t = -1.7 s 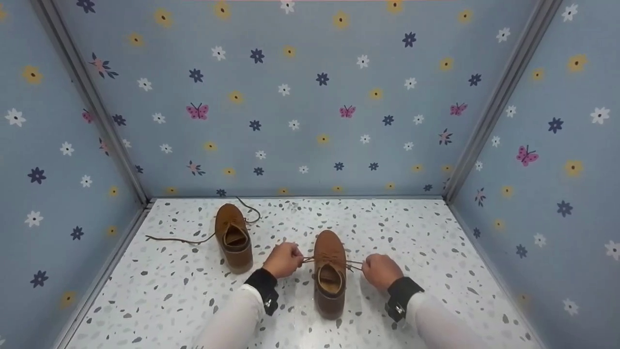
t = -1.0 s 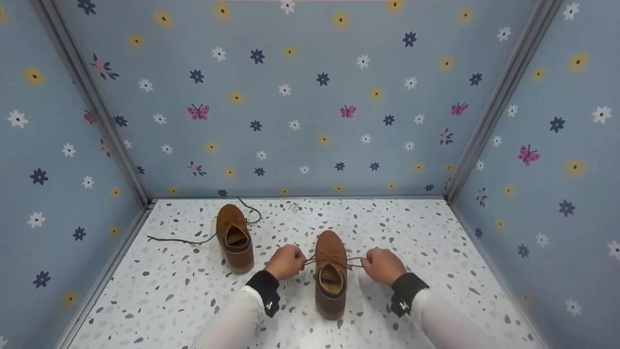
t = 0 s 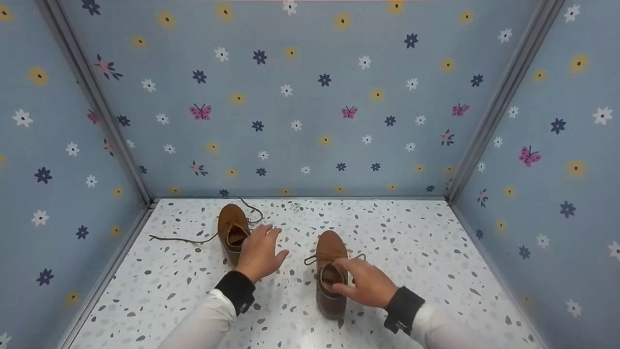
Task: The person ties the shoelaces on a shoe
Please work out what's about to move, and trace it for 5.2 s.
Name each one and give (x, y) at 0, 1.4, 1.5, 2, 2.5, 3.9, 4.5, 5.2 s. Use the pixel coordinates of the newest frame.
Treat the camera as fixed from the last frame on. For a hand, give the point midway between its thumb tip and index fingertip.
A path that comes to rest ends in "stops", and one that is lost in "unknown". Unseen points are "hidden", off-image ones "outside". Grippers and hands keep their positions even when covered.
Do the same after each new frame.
brown suede lace-up shoe: (331, 271) (331, 271) (332, 271) (332, 267) (343, 237) (349, 226) stops
brown suede lace-up shoe: (234, 236) (236, 237) (236, 238) (237, 237) (236, 238) (262, 252) (285, 266) (305, 277)
left hand: (277, 236) (223, 232) (223, 234) (222, 237) (221, 237) (244, 251) (268, 264) (292, 279)
right hand: (326, 270) (321, 294) (322, 294) (326, 286) (337, 255) (345, 237) (321, 264) (311, 258)

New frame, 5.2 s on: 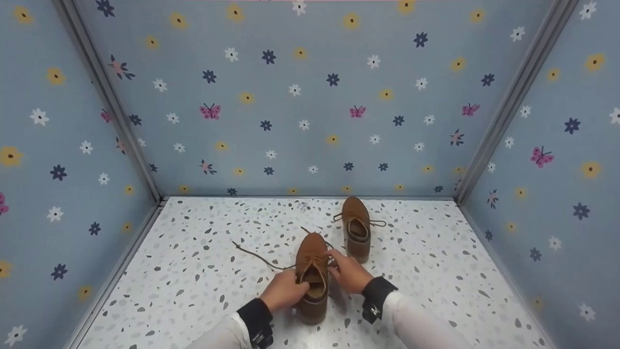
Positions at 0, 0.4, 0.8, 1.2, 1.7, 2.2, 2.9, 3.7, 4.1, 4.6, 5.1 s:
left hand: (299, 278) (303, 278) (306, 280) (308, 275) (298, 250) (300, 240) (303, 232) (321, 236) (325, 240) (321, 236) (323, 232)
right hand: (318, 258) (325, 259) (327, 242) (328, 238) (330, 229) (331, 226) (341, 234) (346, 227) (350, 227) stops

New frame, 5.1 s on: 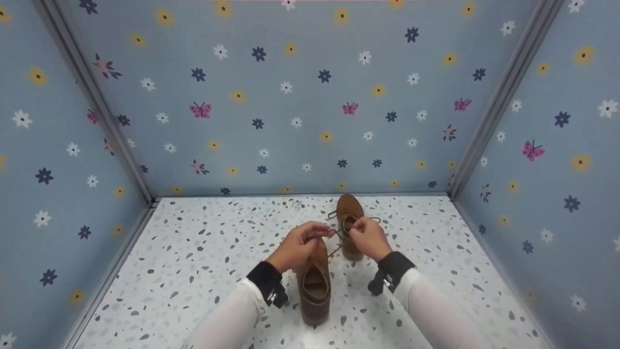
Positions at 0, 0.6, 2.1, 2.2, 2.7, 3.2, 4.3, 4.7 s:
left hand: (317, 230) (304, 235) (315, 246) (314, 244) (316, 241) (313, 244) (304, 248) (309, 249)
right hand: (347, 226) (341, 220) (319, 215) (322, 218) (331, 235) (326, 258) (334, 258) (340, 255)

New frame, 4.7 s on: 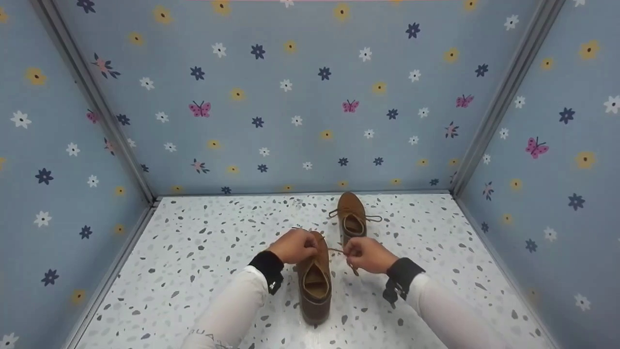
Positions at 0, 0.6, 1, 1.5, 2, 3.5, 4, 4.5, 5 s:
right hand: (341, 254) (356, 258) (350, 252) (342, 237) (337, 232) (322, 255) (332, 263) (335, 255) (322, 247)

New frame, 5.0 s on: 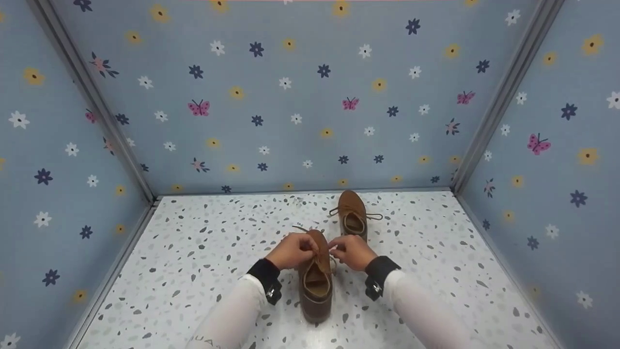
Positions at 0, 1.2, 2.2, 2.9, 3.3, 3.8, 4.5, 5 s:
left hand: (308, 249) (305, 248) (306, 243) (302, 241) (302, 239) (307, 244) (305, 239) (303, 231)
right hand: (323, 246) (334, 235) (334, 215) (339, 214) (331, 224) (336, 224) (324, 228) (329, 223)

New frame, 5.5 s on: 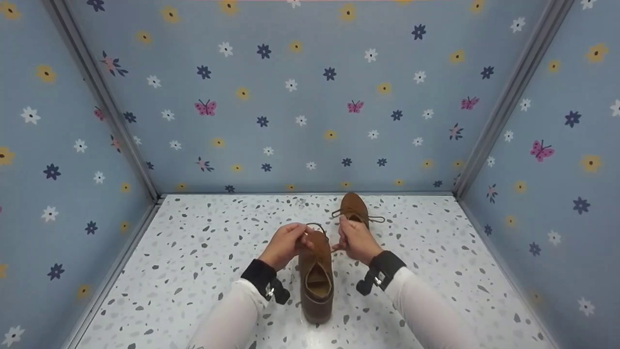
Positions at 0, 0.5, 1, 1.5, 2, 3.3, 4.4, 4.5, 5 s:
left hand: (302, 225) (297, 226) (295, 227) (295, 230) (293, 234) (289, 244) (289, 234) stops
right hand: (336, 223) (330, 225) (335, 221) (327, 232) (327, 241) (325, 252) (334, 237) stops

